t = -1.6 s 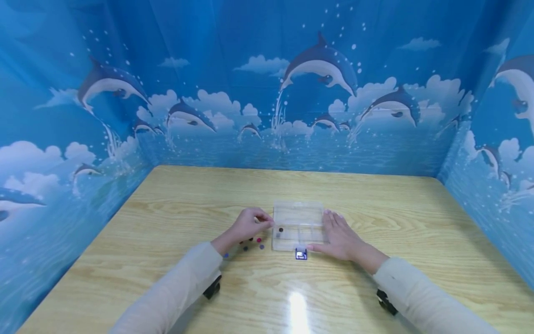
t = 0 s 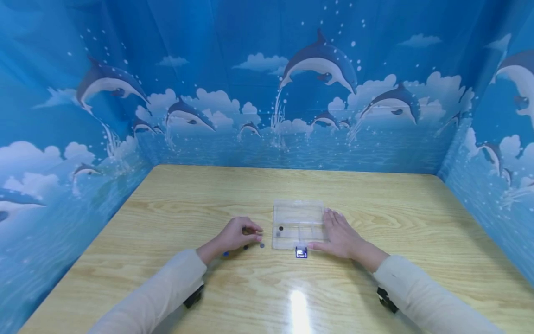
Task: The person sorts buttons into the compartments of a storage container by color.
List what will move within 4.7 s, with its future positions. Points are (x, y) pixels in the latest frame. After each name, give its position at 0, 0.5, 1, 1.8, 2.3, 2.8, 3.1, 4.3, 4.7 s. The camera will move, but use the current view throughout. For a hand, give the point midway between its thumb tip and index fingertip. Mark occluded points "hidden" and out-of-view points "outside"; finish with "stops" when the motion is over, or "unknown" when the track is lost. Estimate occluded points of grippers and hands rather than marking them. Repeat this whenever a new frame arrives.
pink button: (260, 239) (260, 238) (260, 238) (260, 238) (262, 232) (264, 229) (265, 228) (274, 224) (279, 223)
left hand: (261, 236) (261, 240) (260, 240) (259, 240) (260, 234) (260, 230) (262, 228) (272, 224) (276, 223)

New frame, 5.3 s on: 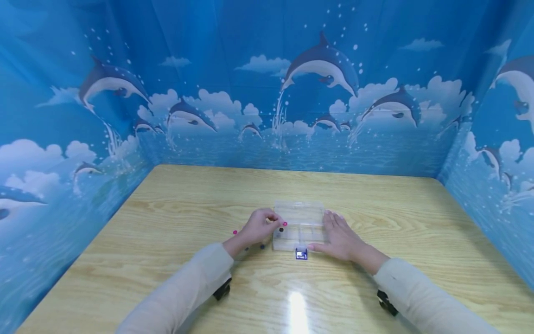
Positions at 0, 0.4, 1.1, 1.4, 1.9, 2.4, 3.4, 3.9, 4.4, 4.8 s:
pink button: (285, 224) (287, 223) (291, 226) (292, 228) (294, 236) stops
left hand: (282, 224) (285, 224) (288, 226) (289, 228) (287, 226) (283, 223) (271, 219) (265, 217) (259, 217) (252, 218)

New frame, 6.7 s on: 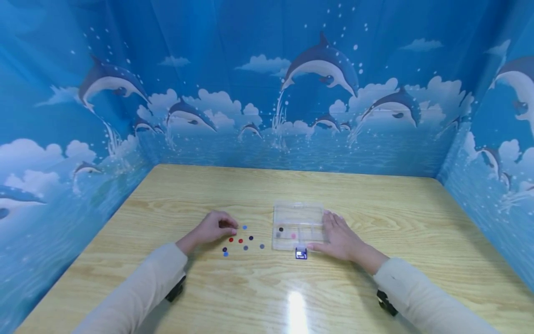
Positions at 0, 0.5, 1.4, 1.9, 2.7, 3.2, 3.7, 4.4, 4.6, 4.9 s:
pink button: (235, 232) (235, 232) (236, 231) (238, 229) (239, 224) (242, 222) (247, 220) (256, 220) (258, 220) (261, 220)
left hand: (236, 230) (236, 231) (236, 232) (237, 230) (237, 223) (240, 222) (245, 220) (255, 219) (257, 219) (260, 218)

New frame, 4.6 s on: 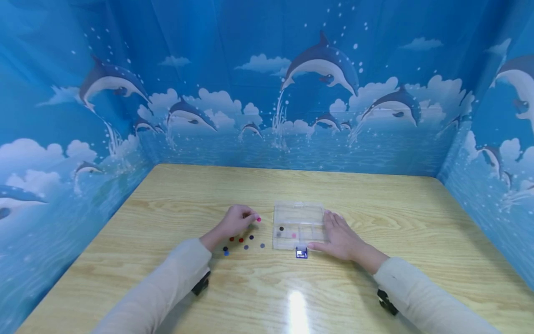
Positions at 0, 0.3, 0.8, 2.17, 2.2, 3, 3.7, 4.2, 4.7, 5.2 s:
pink button: (259, 219) (262, 219) (267, 218) (284, 221) (285, 221) (291, 224) (290, 235) stops
left hand: (257, 218) (260, 218) (265, 217) (282, 219) (283, 220) (291, 224) (290, 222) (281, 218) (273, 217) (264, 216)

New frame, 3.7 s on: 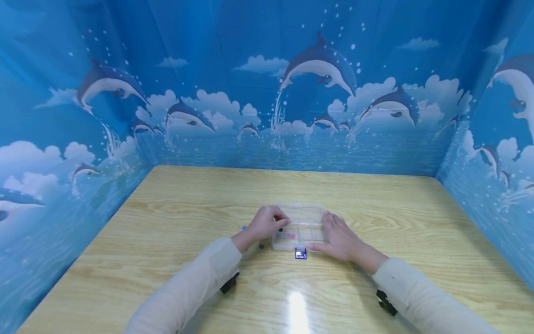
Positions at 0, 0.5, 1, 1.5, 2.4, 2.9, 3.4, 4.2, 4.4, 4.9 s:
left hand: (289, 222) (280, 219) (272, 218) (262, 217) (249, 223) (245, 225) stops

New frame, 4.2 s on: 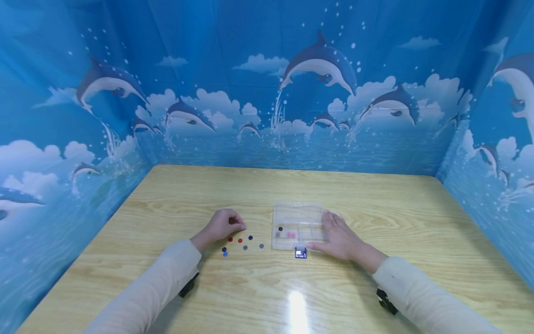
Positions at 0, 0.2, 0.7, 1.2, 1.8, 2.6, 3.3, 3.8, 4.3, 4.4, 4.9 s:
light blue button: (244, 227) (245, 226) (244, 225) (246, 222) (251, 220) (264, 220) (272, 220) (279, 220) (286, 221) (287, 221) (293, 221)
left hand: (243, 227) (243, 226) (243, 224) (244, 222) (250, 220) (262, 220) (270, 219) (277, 220) (283, 221) (284, 221) (291, 221)

